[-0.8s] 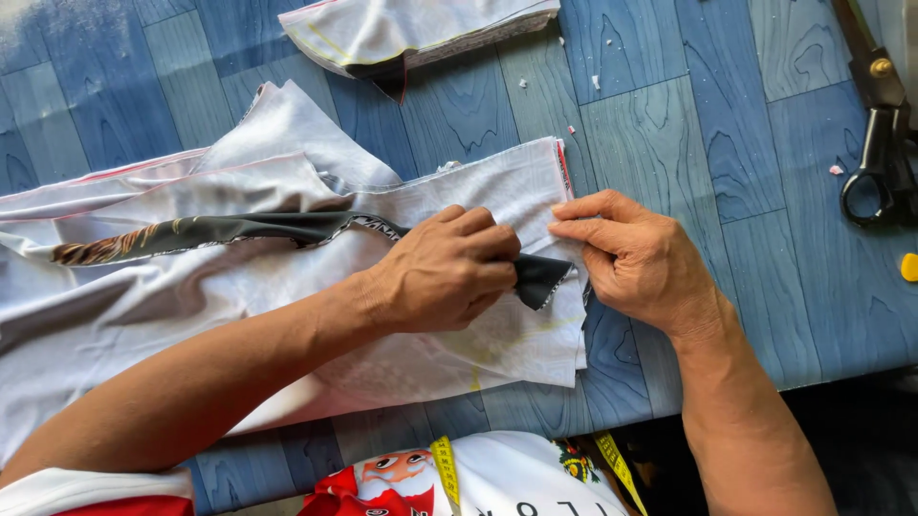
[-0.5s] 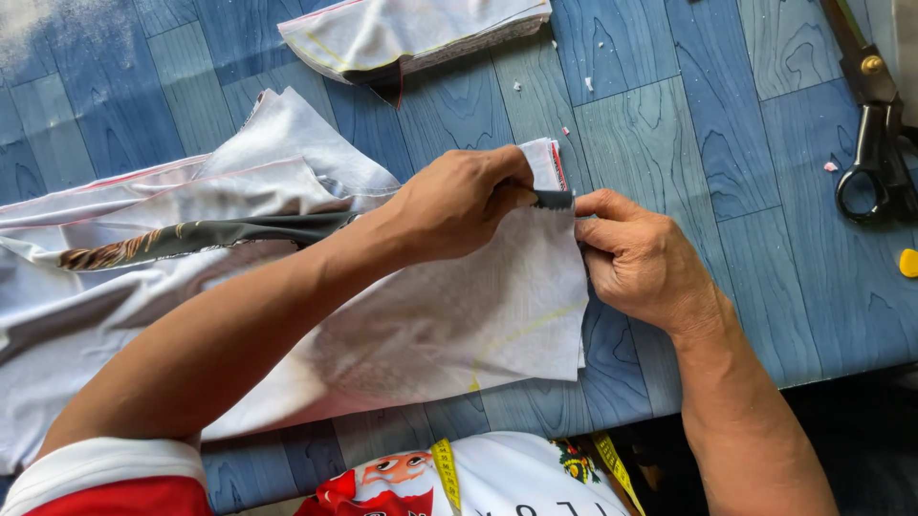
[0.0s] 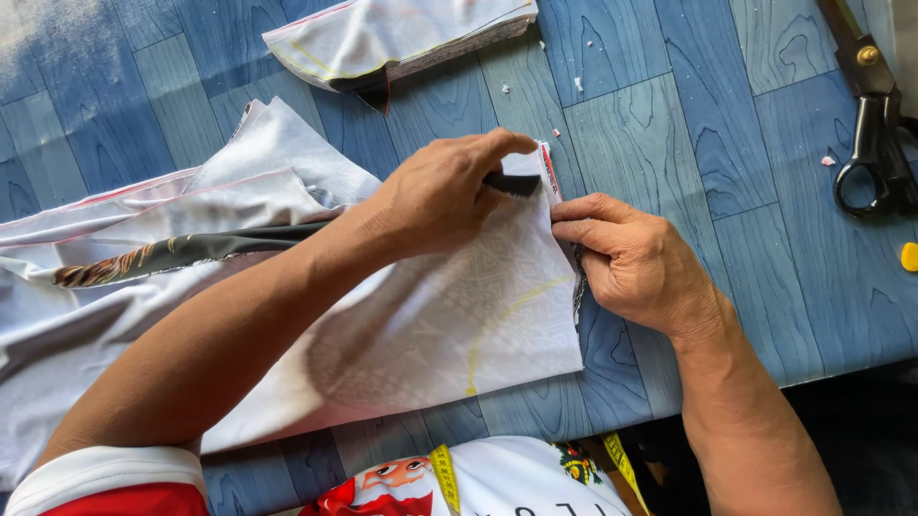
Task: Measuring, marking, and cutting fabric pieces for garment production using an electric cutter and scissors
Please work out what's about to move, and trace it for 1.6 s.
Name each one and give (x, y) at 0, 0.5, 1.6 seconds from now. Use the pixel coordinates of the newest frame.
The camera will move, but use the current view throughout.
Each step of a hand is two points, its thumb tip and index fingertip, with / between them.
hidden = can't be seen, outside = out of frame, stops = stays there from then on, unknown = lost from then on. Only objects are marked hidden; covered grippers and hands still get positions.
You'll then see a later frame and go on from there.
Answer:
left hand: (500, 186)/(528, 153) (510, 181)/(537, 143) (510, 147)/(515, 152)
right hand: (588, 231)/(545, 236) (541, 285)/(530, 258) (531, 283)/(527, 264)

